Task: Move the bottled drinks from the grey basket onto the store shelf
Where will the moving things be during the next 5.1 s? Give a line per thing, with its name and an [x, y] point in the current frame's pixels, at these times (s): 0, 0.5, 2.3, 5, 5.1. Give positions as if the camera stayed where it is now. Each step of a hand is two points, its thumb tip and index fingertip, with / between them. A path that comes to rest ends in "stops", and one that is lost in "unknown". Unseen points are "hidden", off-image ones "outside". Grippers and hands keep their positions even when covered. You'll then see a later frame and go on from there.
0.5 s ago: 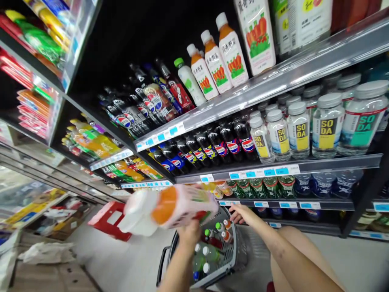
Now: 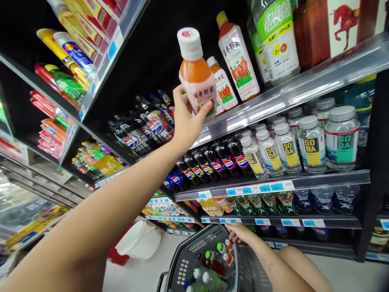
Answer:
white-capped carrot juice bottle: [198, 79] [217, 83] [212, 85] hidden hidden
left hand: [216, 103]/[195, 86] [223, 89]/[217, 88] [239, 132]/[244, 127] unknown
right hand: [225, 223]/[228, 231] [228, 224]/[229, 232] [234, 281]/[236, 279] unknown

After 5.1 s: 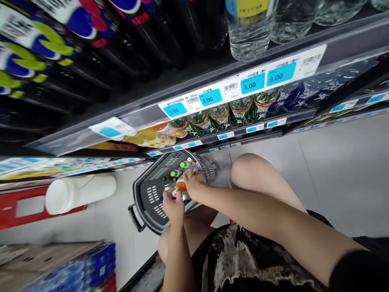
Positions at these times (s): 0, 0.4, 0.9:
white-capped carrot juice bottle: [184, 183] [174, 205] [206, 197]
left hand: [175, 191]/[173, 195] [131, 264]/[141, 237] [231, 243]/[199, 218]
right hand: [187, 193]/[180, 177] [164, 237]/[167, 209] [212, 163]/[187, 201]

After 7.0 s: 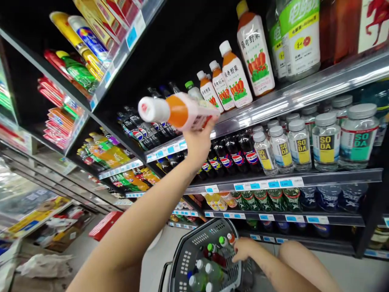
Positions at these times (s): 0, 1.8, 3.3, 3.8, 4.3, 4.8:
white-capped carrot juice bottle: [185, 113] [214, 88] hidden hidden hidden hidden
white-capped carrot juice bottle: [232, 240] [232, 240] hidden hidden [226, 253] [210, 261]
left hand: [217, 119]/[199, 108] [223, 93]/[218, 86] unknown

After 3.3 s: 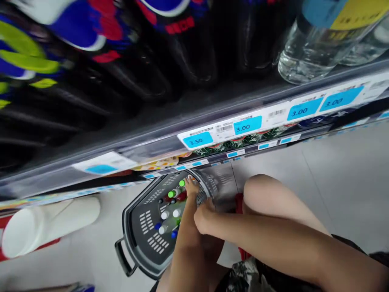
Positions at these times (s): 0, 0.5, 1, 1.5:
white-capped carrot juice bottle: hidden hidden [191, 205] outside

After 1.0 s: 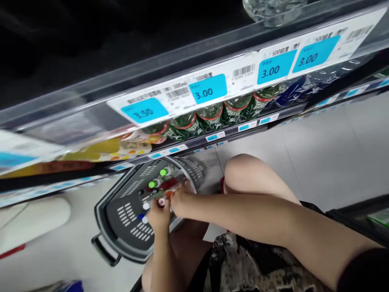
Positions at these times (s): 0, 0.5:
white-capped carrot juice bottle: [170, 197] outside
left hand: [169, 196]/[165, 198] outside
right hand: [169, 209]/[168, 198] [169, 291]/[141, 270]

